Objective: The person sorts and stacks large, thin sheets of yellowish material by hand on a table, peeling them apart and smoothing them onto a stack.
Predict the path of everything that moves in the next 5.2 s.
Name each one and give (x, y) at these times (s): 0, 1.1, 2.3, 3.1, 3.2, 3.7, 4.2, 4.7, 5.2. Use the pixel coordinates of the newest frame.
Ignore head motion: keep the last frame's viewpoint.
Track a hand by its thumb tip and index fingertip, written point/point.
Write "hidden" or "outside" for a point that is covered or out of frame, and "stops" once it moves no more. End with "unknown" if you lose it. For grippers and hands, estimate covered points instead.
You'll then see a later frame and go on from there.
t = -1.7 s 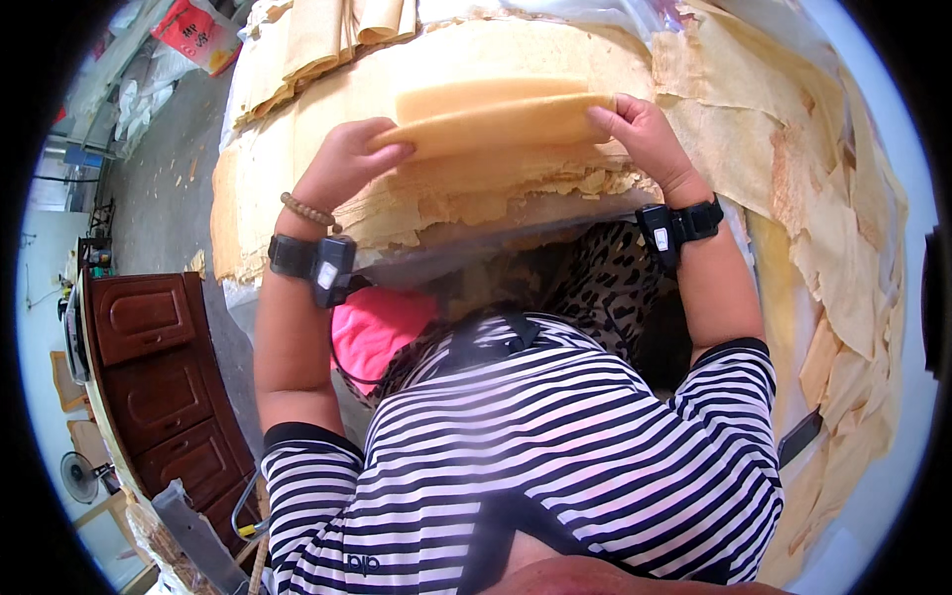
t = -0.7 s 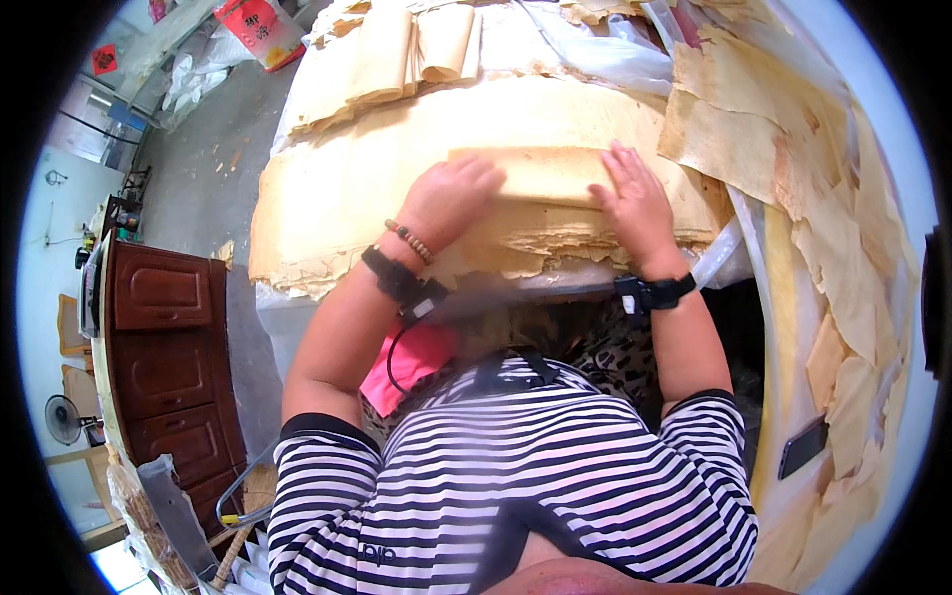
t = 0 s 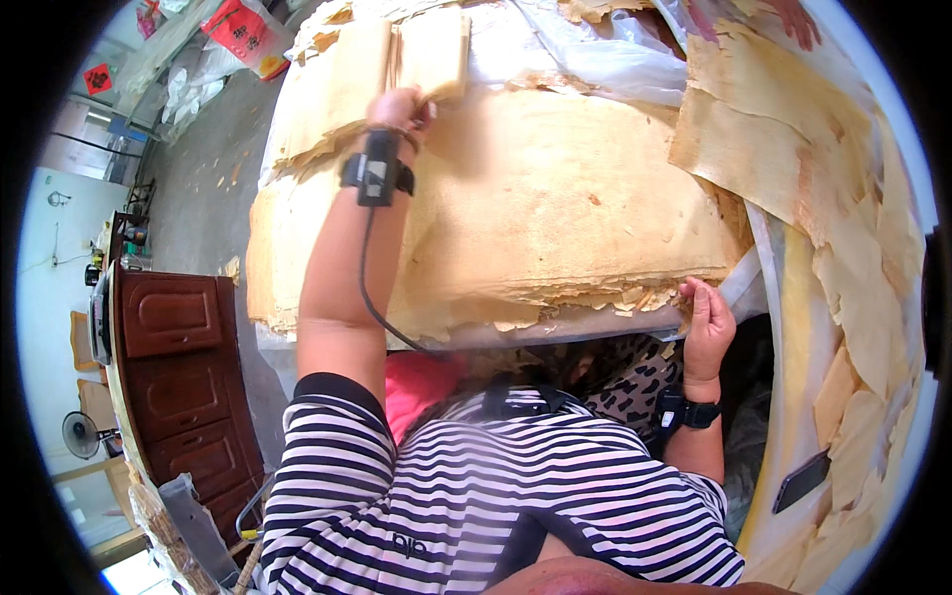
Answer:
bunch of large yellow sheets: (513, 201) (513, 201) (509, 179) (434, 189) (417, 203) (429, 212) (410, 200) (398, 175) (540, 111)
left hand: (416, 84)/(419, 89) (579, 258)/(589, 219) (516, 236)/(524, 205) (500, 253)/(483, 212) (430, 279)/(415, 256) (324, 316)/(321, 301) (335, 288)/(320, 255) (336, 271)/(325, 243) (350, 271)/(345, 249)
right hand: (700, 287)/(688, 281) (710, 273)/(691, 261) (702, 166)/(690, 157) (701, 90)/(700, 84) (707, 109)/(706, 101) (612, 236)/(597, 255) (397, 272)/(393, 225) (370, 220)/(379, 209) outside

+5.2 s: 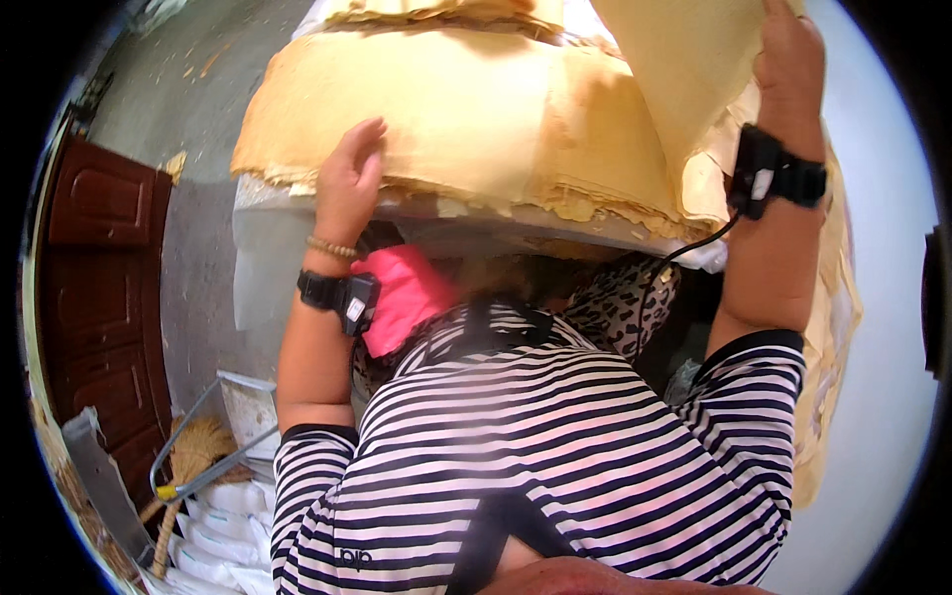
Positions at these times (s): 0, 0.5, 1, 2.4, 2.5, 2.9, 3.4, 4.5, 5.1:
bunch of large yellow sheets: (687, 67) (739, 20) outside (624, 162) (630, 146) (621, 93) (599, 87) (553, 102) (552, 102)
left hand: (374, 147)/(378, 122) (571, 189)/(592, 197) (299, 17)/outside (556, 270)/(582, 187) (556, 287)/(583, 199) (531, 224)/(543, 168) (358, 116)/(376, 92) (349, 137)/(372, 107) (348, 140)/(366, 112)

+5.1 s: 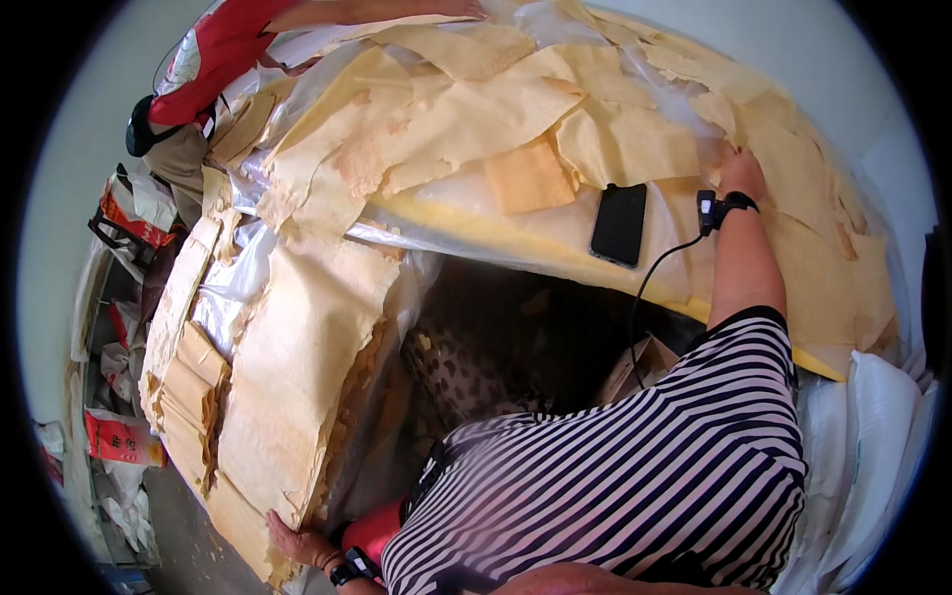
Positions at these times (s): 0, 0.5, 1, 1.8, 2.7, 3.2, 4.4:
bunch of large yellow sheets: (290, 364) (292, 363) (294, 363) (294, 364) (292, 366) (292, 366) (300, 388)
right hand: (727, 142)/(737, 147) (625, 136)/(628, 121) unknown

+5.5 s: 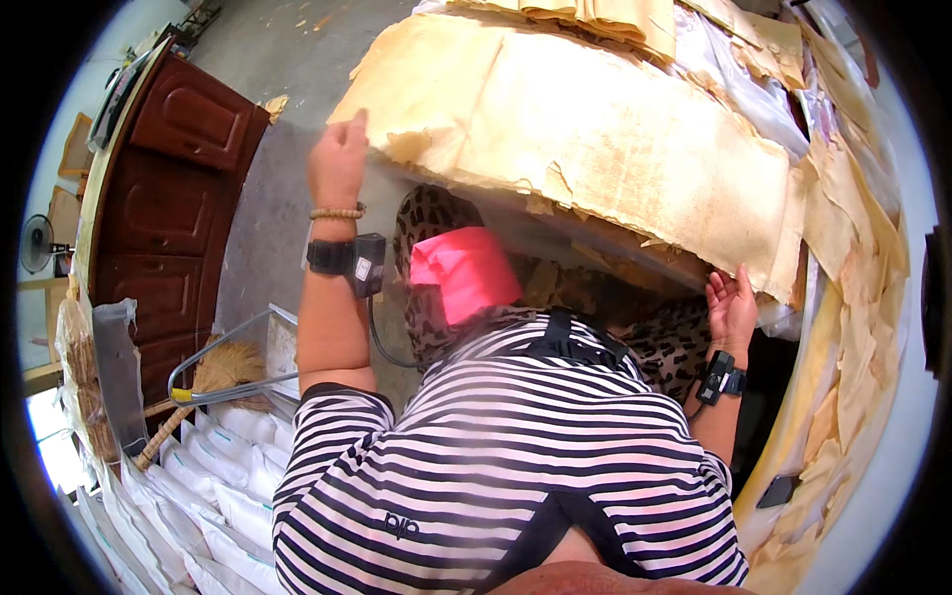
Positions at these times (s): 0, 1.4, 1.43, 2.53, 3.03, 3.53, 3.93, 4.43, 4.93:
bunch of large yellow sheets: (610, 141) (604, 147) (607, 147) (753, 204) stops
wide torn yellow sheet: (405, 89) (318, 59) (315, 59) (631, 174) (591, 135) (638, 132) stops
small yellow sheet scrap: hidden hidden hidden (699, 260) (778, 269) (638, 233) (657, 262) (665, 263) (701, 245)
left hand: (367, 114)/(360, 128) (289, 55)/(281, 62) (295, 44)/(287, 51) (537, 204)/(577, 191) (513, 162)/(541, 138) (621, 189)/(638, 182) (640, 237)/(649, 221) (657, 253)/(663, 241) (696, 215)/(703, 192)
right hand: (743, 263)/(730, 263) (735, 267)/(717, 274) (731, 269)/(712, 278) (724, 255)/(707, 240) (782, 291)/(776, 274) (683, 268)/(677, 254) (734, 245)/(684, 225) (708, 254)/(689, 235) (737, 244)/(724, 214)

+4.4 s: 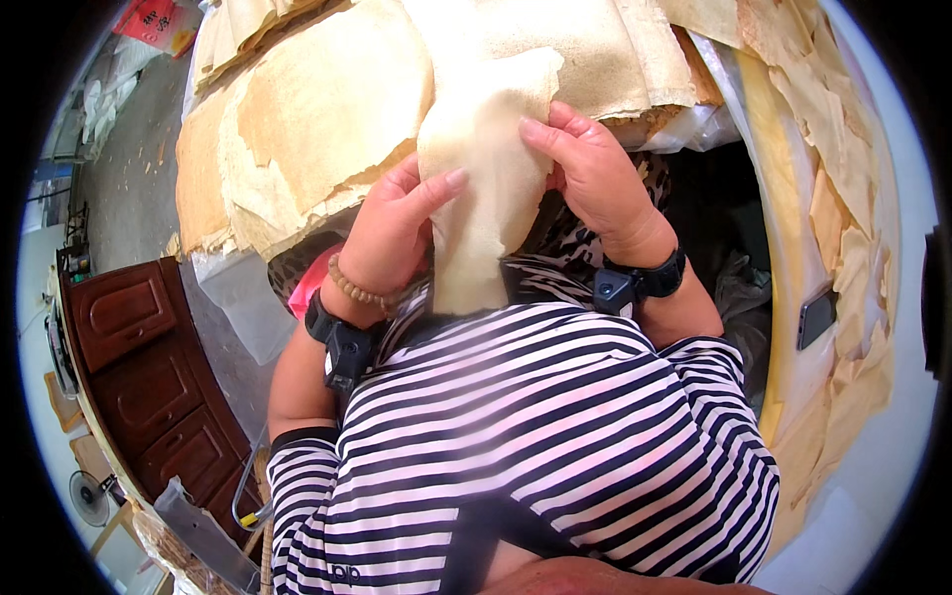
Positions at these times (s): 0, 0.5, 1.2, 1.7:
small yellow sheet scrap: (483, 171) (509, 123) (510, 61) (538, 64)
left hand: (458, 172)/(473, 147) (467, 101)/(475, 65) (466, 44)/(481, 17) (510, 42)/(514, 13)
right hand: (526, 126)/(497, 119) (546, 90)/(520, 66) (556, 29)/(532, 3) (585, 24)/(570, 5)

